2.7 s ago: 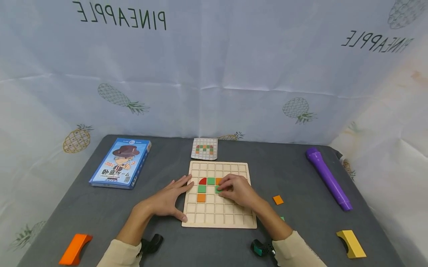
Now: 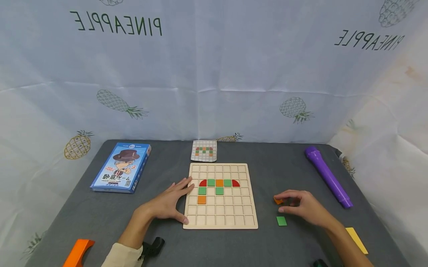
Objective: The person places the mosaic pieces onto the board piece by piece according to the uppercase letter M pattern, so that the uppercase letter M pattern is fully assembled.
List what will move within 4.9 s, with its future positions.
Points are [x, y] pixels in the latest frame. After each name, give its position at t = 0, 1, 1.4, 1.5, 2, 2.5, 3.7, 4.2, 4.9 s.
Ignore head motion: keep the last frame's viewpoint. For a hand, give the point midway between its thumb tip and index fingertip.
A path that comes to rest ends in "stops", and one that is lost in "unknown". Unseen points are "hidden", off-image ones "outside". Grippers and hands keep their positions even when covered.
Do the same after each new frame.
green square mosaic tile: [282, 221] [281, 220] [281, 218] [281, 215] [275, 205] [259, 196] [238, 190] stops
right hand: [278, 206] [282, 225] [282, 224] [283, 222] [277, 210] [260, 201] [238, 194] stops

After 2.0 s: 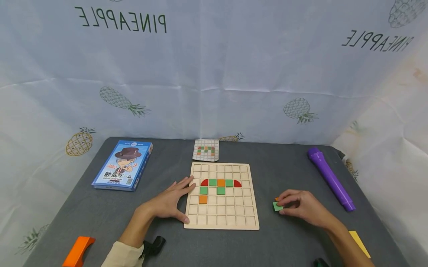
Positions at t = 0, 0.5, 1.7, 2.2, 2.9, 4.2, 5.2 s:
green square mosaic tile: [278, 206] [261, 197] [240, 190] stops
right hand: [279, 212] [262, 202] [240, 194] [239, 195] [238, 196] [238, 197] [256, 194]

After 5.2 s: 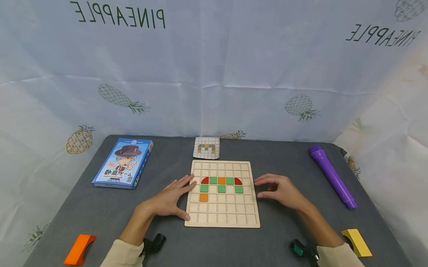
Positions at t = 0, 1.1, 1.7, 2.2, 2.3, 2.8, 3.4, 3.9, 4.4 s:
orange square mosaic tile: [282, 198] [282, 198] [282, 198] [282, 200] [282, 200] [280, 197] [274, 193] [260, 190] [247, 190]
right hand: [257, 192] [282, 199] [281, 202] [282, 204] [282, 204] [280, 201] [274, 198] [261, 195] [249, 195]

